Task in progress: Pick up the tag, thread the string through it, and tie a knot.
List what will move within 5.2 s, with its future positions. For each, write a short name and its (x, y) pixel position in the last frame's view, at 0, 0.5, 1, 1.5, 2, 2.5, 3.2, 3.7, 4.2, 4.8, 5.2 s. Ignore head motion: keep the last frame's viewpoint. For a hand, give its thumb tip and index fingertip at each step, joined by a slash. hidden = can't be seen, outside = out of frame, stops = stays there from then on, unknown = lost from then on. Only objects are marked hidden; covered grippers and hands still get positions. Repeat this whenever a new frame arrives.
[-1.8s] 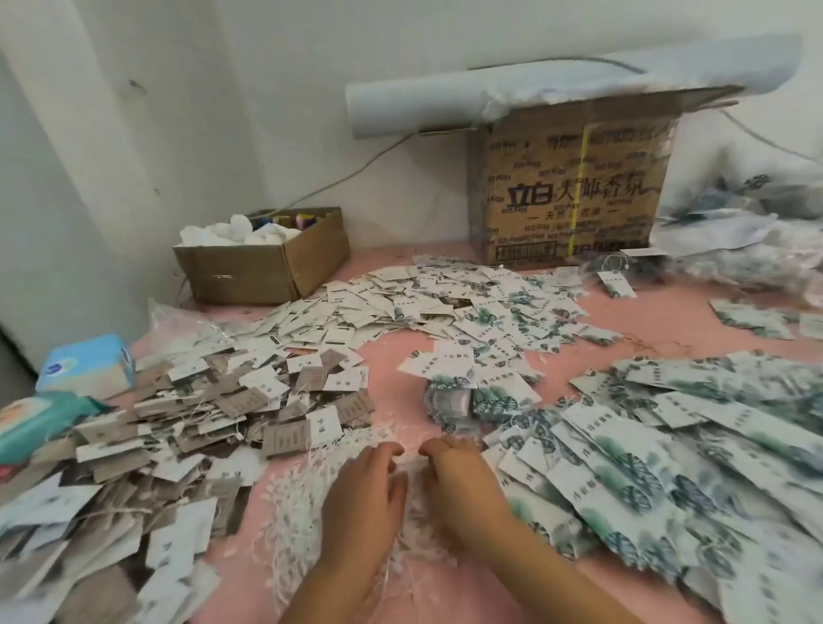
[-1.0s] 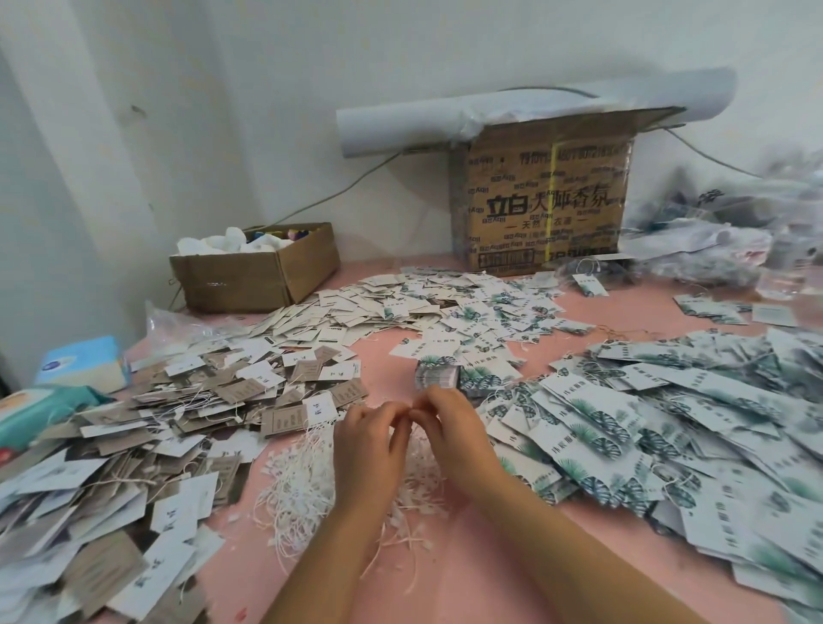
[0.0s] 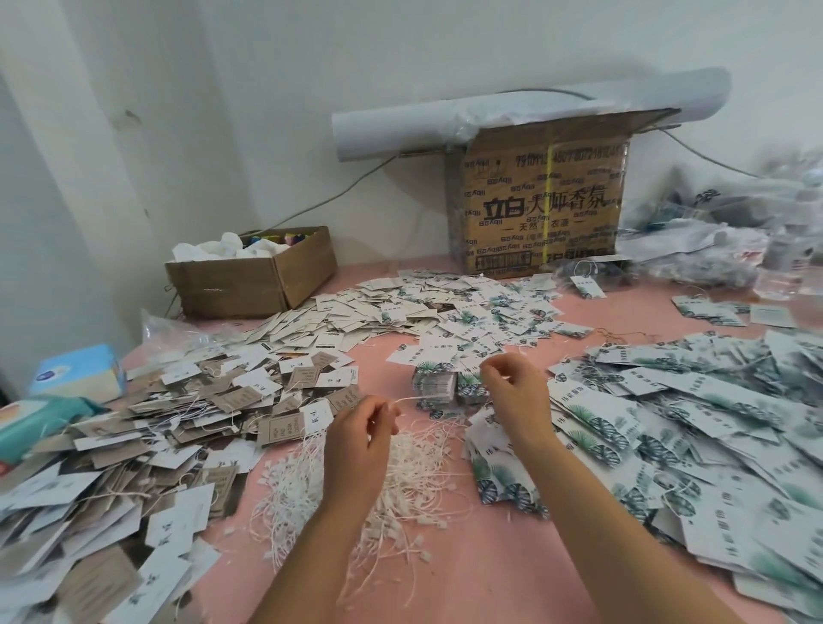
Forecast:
white leaf-print tag: (436, 355) (436, 355) (435, 355) (424, 359) (438, 360) (440, 364) (451, 359) (456, 360) (435, 363) (415, 381) (442, 387)
small leaf-print tag: hidden hidden (485, 366) (483, 337) (451, 361) hidden hidden hidden hidden hidden hidden
white tag string: (419, 399) (430, 372) hidden hidden hidden (455, 331) (446, 316) (446, 316) (426, 328) (439, 333) (448, 339)
left hand: (392, 402)/(403, 415) (422, 357)/(426, 366) (408, 342)/(405, 346) (408, 352)/(397, 334) (427, 357)/(413, 336) (418, 340)/(426, 333) (430, 328)/(437, 319) (439, 328)/(447, 314) (423, 329)/(431, 333) (393, 324)/(397, 322) (422, 330)/(424, 319)
right hand: (483, 369)/(477, 363) (435, 372)/(427, 373) (479, 371)/(510, 366) (490, 333)/(501, 343) (441, 350)/(455, 360) (467, 318)/(474, 309) (449, 314)/(445, 316) (447, 310)/(447, 315) (428, 330)/(427, 332) (483, 312)/(493, 327) (473, 317)/(469, 314)

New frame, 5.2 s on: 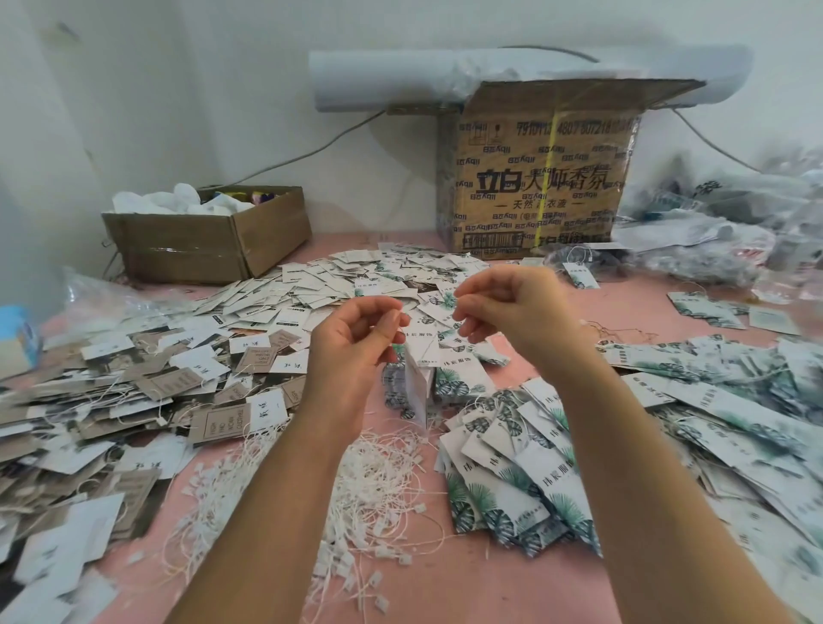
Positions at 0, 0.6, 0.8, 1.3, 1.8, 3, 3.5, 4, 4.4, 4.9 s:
white leaf-print tag: (417, 389) (434, 407) (435, 397) (433, 407) (444, 405) (440, 374) (463, 381) (516, 418) (505, 425) (505, 425)
white tag string: (428, 331) (419, 314) (422, 317) (426, 323) (426, 315) (439, 324) (450, 335) hidden hidden hidden
white tag string: hidden hidden hidden hidden hidden hidden hidden (413, 443) (425, 410) (426, 366)
left hand: (396, 317)/(400, 304) (417, 317)/(417, 312) (420, 319)/(429, 318) (427, 321)/(436, 324) (434, 319)/(429, 313) (428, 344)/(424, 313) (418, 354)/(403, 324) (412, 445)/(419, 440) (423, 409)/(423, 411) (436, 370)/(426, 356)
right hand: (461, 305)/(456, 300) (419, 312)/(420, 316) (420, 313)/(418, 313) (421, 323)/(429, 314) (423, 318)/(424, 317) (459, 346)/(437, 349) (460, 362)/(448, 359) (518, 381)/(511, 393) (459, 351)/(453, 341) (424, 369)/(439, 378)

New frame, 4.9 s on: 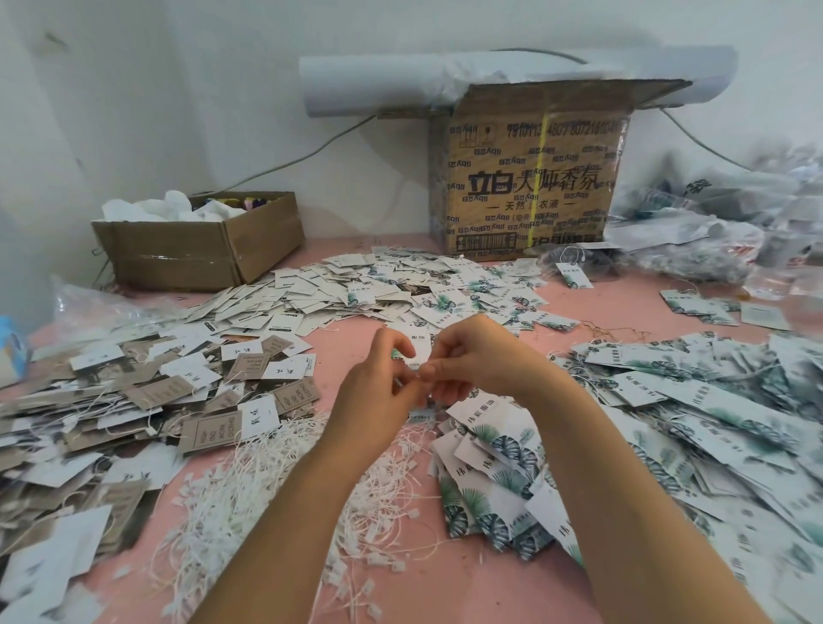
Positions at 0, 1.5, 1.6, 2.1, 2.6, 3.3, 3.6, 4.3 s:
white leaf-print tag: (410, 345) (410, 345) (410, 345) (407, 345) (408, 326) (386, 337) (374, 346) (383, 360)
small leaf-print tag: hidden hidden hidden hidden hidden hidden (457, 371) (478, 357)
left hand: (427, 373)/(417, 359) (416, 380)/(416, 380) (415, 384)/(415, 375) (407, 395)/(390, 347) (379, 345)/(378, 339) (385, 343)/(387, 356) (367, 340)/(371, 358) (372, 343)/(392, 354)
right hand: (415, 373)/(430, 381) (439, 355)/(436, 345) (435, 339)/(452, 338) (411, 355)/(438, 363) (427, 329)/(444, 349) (407, 337)/(418, 357) (440, 320)/(450, 350) (487, 350)/(495, 362)

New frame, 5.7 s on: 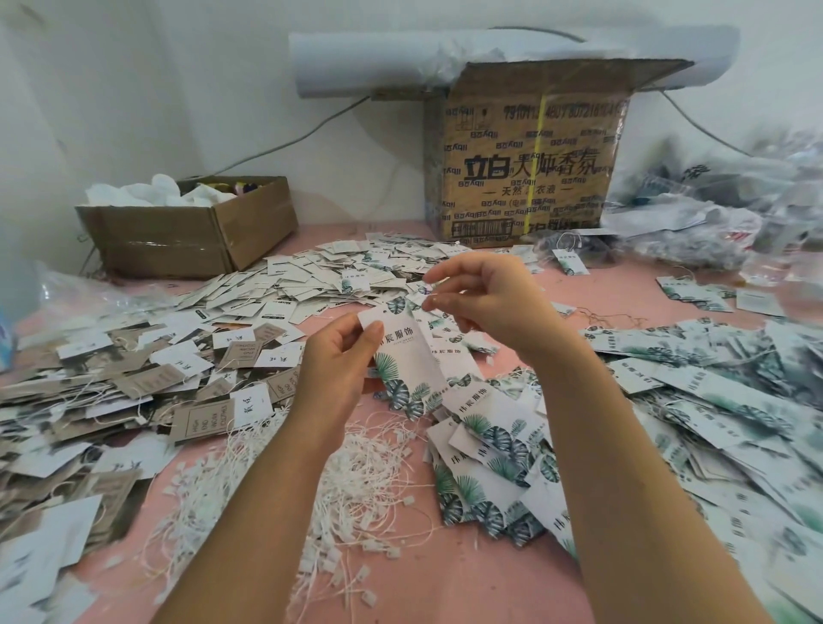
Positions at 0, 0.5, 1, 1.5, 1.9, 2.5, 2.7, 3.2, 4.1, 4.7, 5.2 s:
white leaf-print tag: (405, 359) (410, 357) (410, 357) (410, 355) (408, 354) (412, 354) (411, 353) (394, 353) (367, 383) (392, 394) (394, 395)
white tag string: (426, 306) (414, 294) (423, 278) (409, 295) (405, 299) (399, 299) (396, 300) (379, 313) (393, 315) (393, 322) (390, 323)
left hand: (377, 320)/(390, 332) (385, 315)/(388, 326) (386, 312)/(383, 334) (386, 312)/(385, 332) (385, 314)/(391, 325) (379, 305)/(405, 300) (378, 310)/(403, 295) (365, 302)/(374, 309) (354, 307)/(353, 299) (400, 332)/(394, 308) (394, 327)/(382, 305)
right hand: (431, 302)/(427, 287) (415, 296)/(418, 300) (428, 260)/(435, 268) (413, 299)/(404, 280) (406, 296)/(407, 299) (404, 303)/(404, 311) (400, 303)/(400, 310) (382, 314)/(384, 320) (446, 295)/(434, 282) (391, 319)/(389, 319) (388, 320)/(388, 327)

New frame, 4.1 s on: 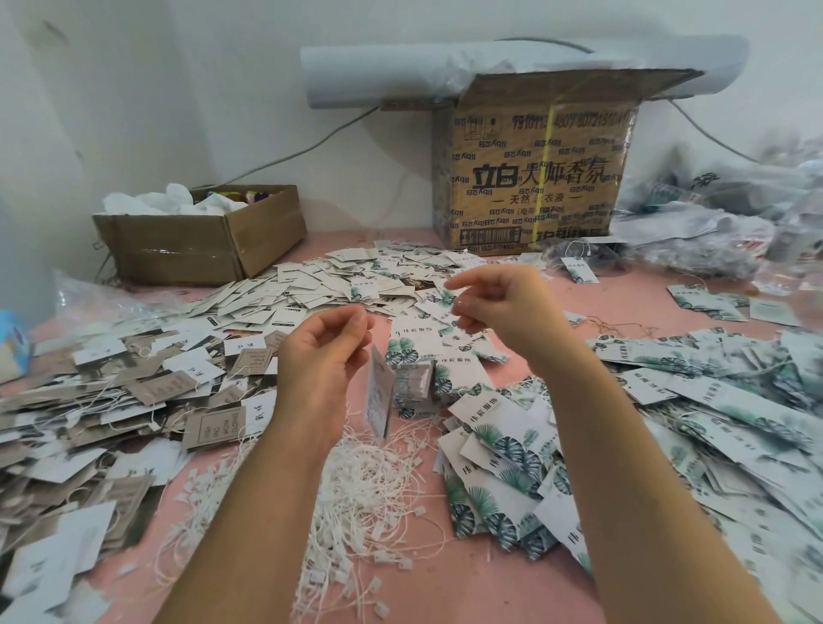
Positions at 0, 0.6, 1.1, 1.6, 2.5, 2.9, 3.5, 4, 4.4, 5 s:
white leaf-print tag: (379, 392) (404, 403) (405, 405) (408, 403) (417, 409) (395, 399) (395, 378) (495, 427) stops
left hand: (366, 316)/(365, 308) (412, 341)/(406, 317) (406, 336)/(394, 315) (412, 338)/(393, 318) (405, 323)/(404, 331) (413, 373)/(403, 338) (396, 335)/(372, 310) (439, 460)/(431, 452) (421, 525)/(421, 505) (422, 504)/(433, 490)
right hand: (458, 304)/(446, 292) (403, 328)/(402, 329) (400, 329)/(401, 336) (405, 333)/(392, 335) (394, 318)/(398, 331) (418, 286)/(413, 291) (392, 343)/(396, 358) (495, 391)/(472, 377) (494, 386)/(483, 380) (501, 393)/(501, 396)

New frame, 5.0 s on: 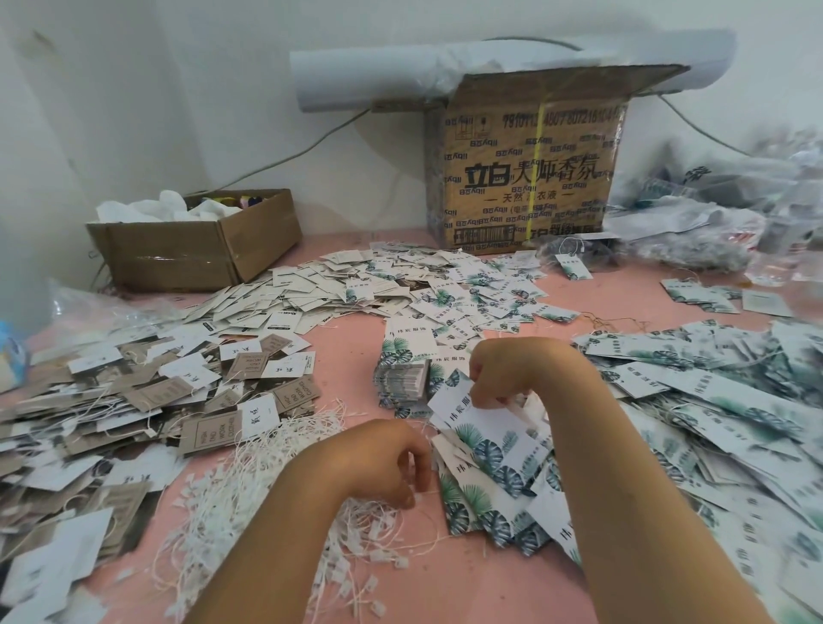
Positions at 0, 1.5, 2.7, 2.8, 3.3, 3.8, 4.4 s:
white tag string: hidden (433, 502) (408, 379) (410, 375) (427, 357) (449, 339) (408, 369)
left hand: (418, 502)/(429, 489) (431, 500)/(425, 491) (421, 385)/(423, 387) (422, 380)/(424, 380) (419, 360)/(416, 369) (401, 361)/(401, 380) (407, 369)/(422, 382)
right hand: (494, 390)/(494, 393) (450, 377)/(480, 388) (410, 375)/(424, 398) (413, 374)/(424, 395) (428, 317)/(434, 335) (499, 297)/(494, 316) (407, 377)/(384, 353)

